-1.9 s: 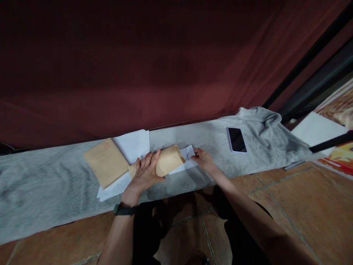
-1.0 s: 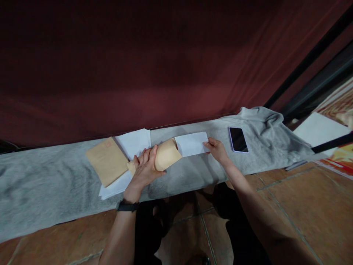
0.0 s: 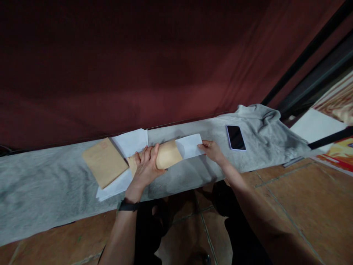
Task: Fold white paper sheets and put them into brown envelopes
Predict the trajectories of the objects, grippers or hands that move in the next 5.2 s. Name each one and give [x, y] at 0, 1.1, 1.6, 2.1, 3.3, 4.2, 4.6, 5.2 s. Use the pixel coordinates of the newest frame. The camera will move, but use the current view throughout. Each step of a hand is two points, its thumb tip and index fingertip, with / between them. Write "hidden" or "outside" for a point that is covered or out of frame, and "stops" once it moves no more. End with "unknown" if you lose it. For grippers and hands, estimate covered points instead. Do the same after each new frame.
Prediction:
brown envelope: [157, 158] [168, 160] [167, 158] [170, 155] [177, 148] stops
left hand: [163, 169]/[157, 145] [173, 172]/[170, 147] [173, 172]/[170, 147] [176, 169]/[169, 146] [175, 166]/[171, 154] [187, 142]/[187, 134] [189, 159]/[190, 148] [194, 176]/[193, 163]
right hand: [197, 146]/[198, 150] [185, 156]/[185, 160] unknown

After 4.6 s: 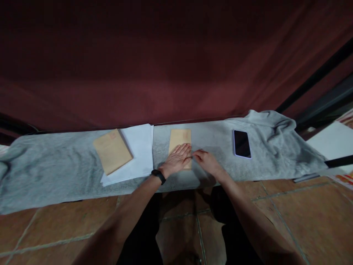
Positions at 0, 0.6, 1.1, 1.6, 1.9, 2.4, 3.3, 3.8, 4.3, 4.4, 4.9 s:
left hand: [190, 159]/[192, 149] [192, 176]/[194, 164] [193, 183]/[193, 167] [192, 186]/[192, 170] [185, 179]/[189, 169] [176, 168]/[181, 166] [181, 171]/[183, 165] [179, 159]/[181, 150] [181, 154]/[185, 147] [183, 154]/[187, 148] [181, 167]/[184, 156]
right hand: [195, 157]/[190, 158] [185, 154]/[181, 149] [184, 144]/[186, 135] [182, 153]/[181, 143] [181, 161]/[179, 150] [183, 159]/[180, 153] [182, 150]/[183, 140] [181, 169]/[178, 156] [184, 173]/[179, 163] [185, 171]/[179, 164] [187, 166]/[183, 164]

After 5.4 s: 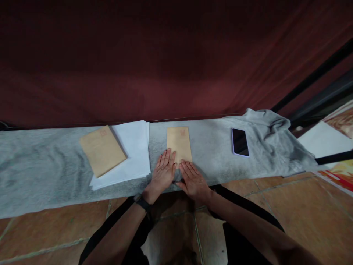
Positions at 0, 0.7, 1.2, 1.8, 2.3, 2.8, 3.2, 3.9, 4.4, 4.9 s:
brown envelope: [179, 146] [179, 147] [178, 146] [189, 141] [186, 145] [184, 147] stops
left hand: [175, 164]/[175, 153] [174, 165]/[169, 158] [173, 163]/[165, 151] [179, 156]/[178, 152] [182, 163]/[178, 163] [178, 165]/[172, 162] [172, 169]/[175, 164] [194, 184]/[195, 169] [191, 184]/[194, 169] [177, 164]/[181, 157]
right hand: [177, 183]/[179, 166] [181, 177]/[187, 163] [179, 172]/[185, 162] [191, 152]/[183, 158] [185, 160]/[178, 165] [184, 167]/[180, 174] [181, 162]/[176, 155] [181, 139]/[186, 131] [182, 150]/[183, 139] [180, 168]/[180, 155]

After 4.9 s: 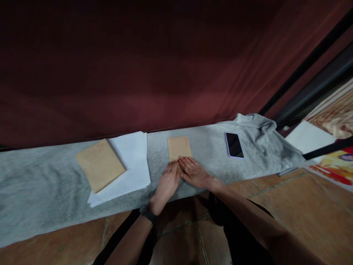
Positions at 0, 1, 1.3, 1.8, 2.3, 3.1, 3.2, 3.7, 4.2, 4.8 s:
left hand: [177, 171]/[180, 164] [189, 151]/[189, 143] [189, 165]/[192, 153] [195, 183]/[196, 170] [198, 193]/[191, 177] [188, 185]/[179, 171] [192, 185]/[185, 170] [200, 192]/[195, 172] [198, 190]/[191, 172] [187, 177]/[189, 170]
right hand: [180, 176]/[178, 162] [185, 176]/[185, 183] [186, 177]/[188, 184] [193, 152]/[188, 157] [182, 171]/[182, 160] [187, 163]/[190, 153] [185, 161]/[187, 152] [179, 148]/[184, 140] [182, 154]/[186, 145] [190, 169]/[190, 159]

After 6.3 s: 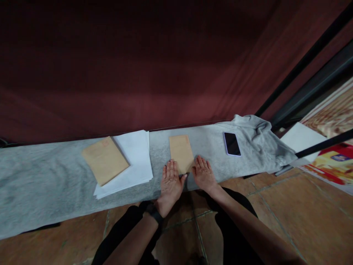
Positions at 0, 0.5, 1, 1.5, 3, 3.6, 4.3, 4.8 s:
left hand: [184, 176]/[177, 162] [199, 186]/[197, 171] [200, 190]/[196, 174] [190, 182]/[185, 169] [193, 159]/[192, 150] [200, 183]/[200, 169] [186, 170]/[180, 160] [181, 164]/[180, 153]
right hand: [193, 168]/[194, 159] [181, 151]/[183, 143] [184, 157]/[186, 148] [190, 169]/[190, 158] [198, 164]/[192, 158] [197, 160]/[194, 158] [195, 158]/[192, 157] [193, 151]/[190, 148]

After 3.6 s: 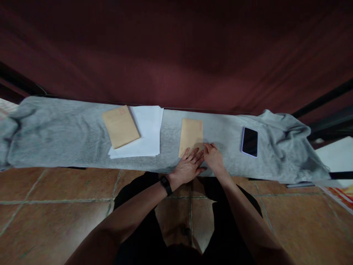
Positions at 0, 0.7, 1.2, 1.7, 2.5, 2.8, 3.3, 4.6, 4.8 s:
brown envelope: [191, 138] [192, 137] [191, 132] [188, 133] [192, 139] [192, 140] [192, 139] [226, 137] [224, 136]
left hand: [203, 170]/[206, 158] [192, 155]/[188, 144] [189, 147]/[190, 137] [191, 143]/[197, 148] [202, 171]/[203, 157] [202, 173]/[203, 156] [186, 156]/[185, 144] [195, 152]/[196, 149] [196, 153]/[197, 150]
right hand: [206, 148]/[203, 145] [204, 146]/[201, 143] [204, 138]/[202, 135] [197, 140]/[195, 141] [203, 141]/[201, 135] [193, 133]/[195, 125] [191, 150]/[191, 141] [231, 141]/[223, 146] [227, 143]/[226, 146]

